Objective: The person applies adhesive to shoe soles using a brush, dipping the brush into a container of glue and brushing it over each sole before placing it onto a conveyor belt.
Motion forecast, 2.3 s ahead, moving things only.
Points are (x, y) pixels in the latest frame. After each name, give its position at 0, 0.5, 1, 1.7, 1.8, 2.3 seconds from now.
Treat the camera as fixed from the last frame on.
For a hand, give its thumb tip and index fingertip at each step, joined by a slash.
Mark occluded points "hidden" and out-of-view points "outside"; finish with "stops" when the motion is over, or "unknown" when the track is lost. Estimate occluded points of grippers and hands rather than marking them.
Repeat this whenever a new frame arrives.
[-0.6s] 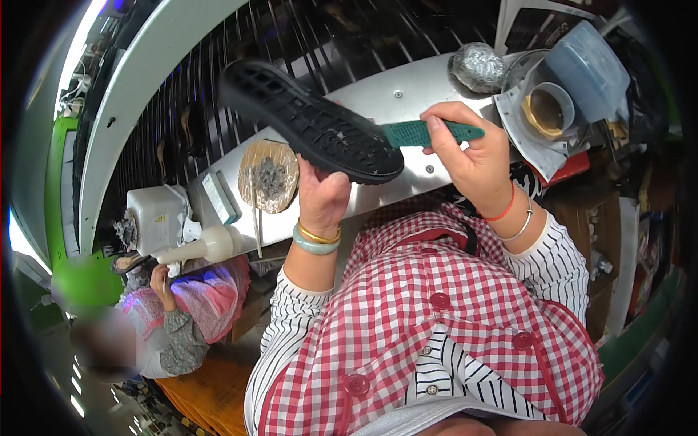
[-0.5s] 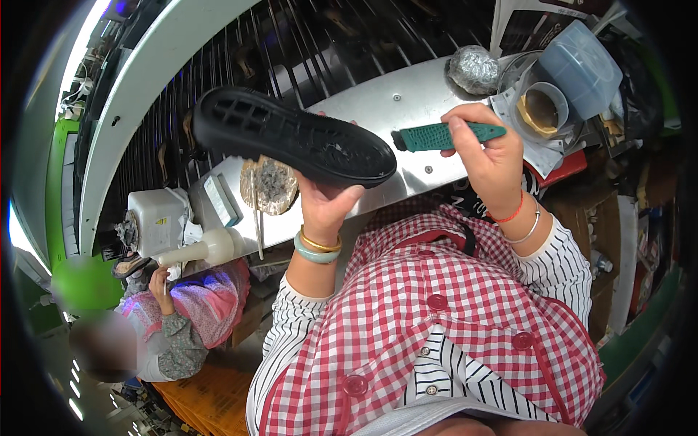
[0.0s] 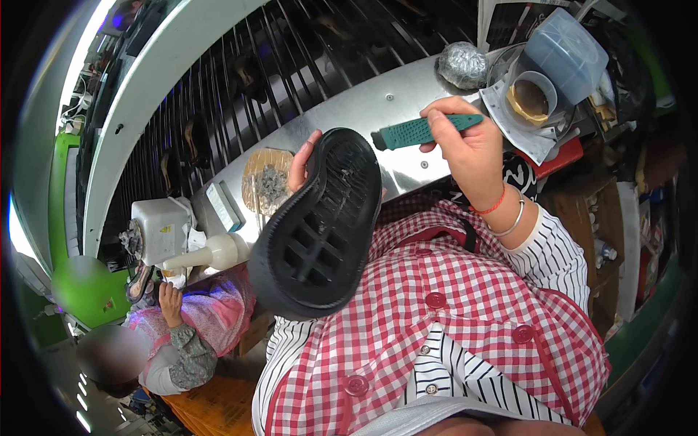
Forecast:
black rubber shoe sole: (324, 218) (346, 229) (350, 234) (376, 220) (378, 219) (379, 226)
green glue brush: (425, 131) (428, 132) (420, 111) (421, 164) (415, 170) (413, 167)
left hand: (384, 185)/(371, 151) (386, 185)/(315, 144) (392, 189)/(331, 156) (385, 204)/(348, 238) (380, 203)/(354, 241) (379, 214)/(354, 240)
right hand: (430, 117)/(421, 117) (436, 105)/(427, 116) (426, 86)/(413, 96) (422, 156)/(417, 152) stops

